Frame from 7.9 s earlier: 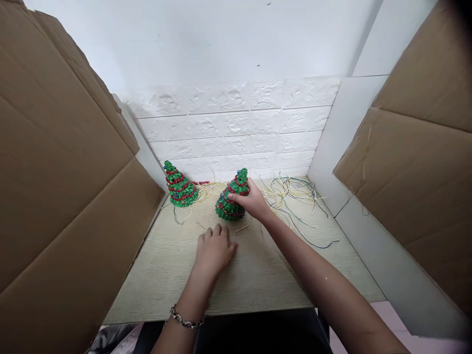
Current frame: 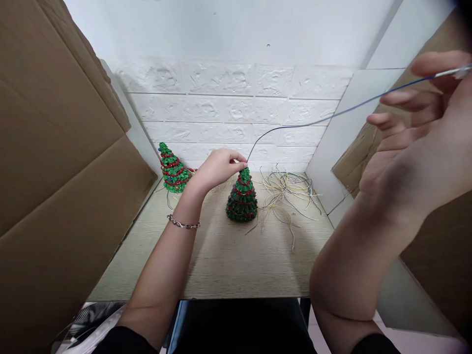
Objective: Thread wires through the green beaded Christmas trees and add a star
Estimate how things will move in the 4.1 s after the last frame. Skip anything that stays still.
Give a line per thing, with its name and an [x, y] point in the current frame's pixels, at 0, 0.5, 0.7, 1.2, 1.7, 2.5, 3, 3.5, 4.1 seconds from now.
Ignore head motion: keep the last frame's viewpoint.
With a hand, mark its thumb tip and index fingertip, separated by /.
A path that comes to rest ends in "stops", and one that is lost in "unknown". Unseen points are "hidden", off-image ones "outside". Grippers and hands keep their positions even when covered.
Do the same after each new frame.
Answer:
clear star with blue wire: [457, 72] [448, 83] [441, 77] [332, 89] [328, 92] [307, 100] [284, 110] [266, 123] [247, 150]
left hand: [245, 165]/[247, 167] [255, 158]/[258, 158] [256, 158]/[257, 163] [249, 155]/[253, 146] [252, 158]/[257, 157] [253, 158]/[257, 162] [249, 164]/[251, 168] [251, 168]/[247, 175] [241, 167]/[242, 159]

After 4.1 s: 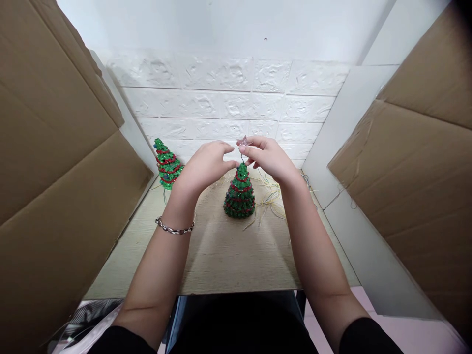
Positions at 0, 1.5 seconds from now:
clear star with blue wire: [244, 146] [244, 157]
left hand: [238, 163]/[239, 155] [242, 154]/[242, 158]
right hand: [239, 148]/[235, 147] [250, 152]/[249, 159]

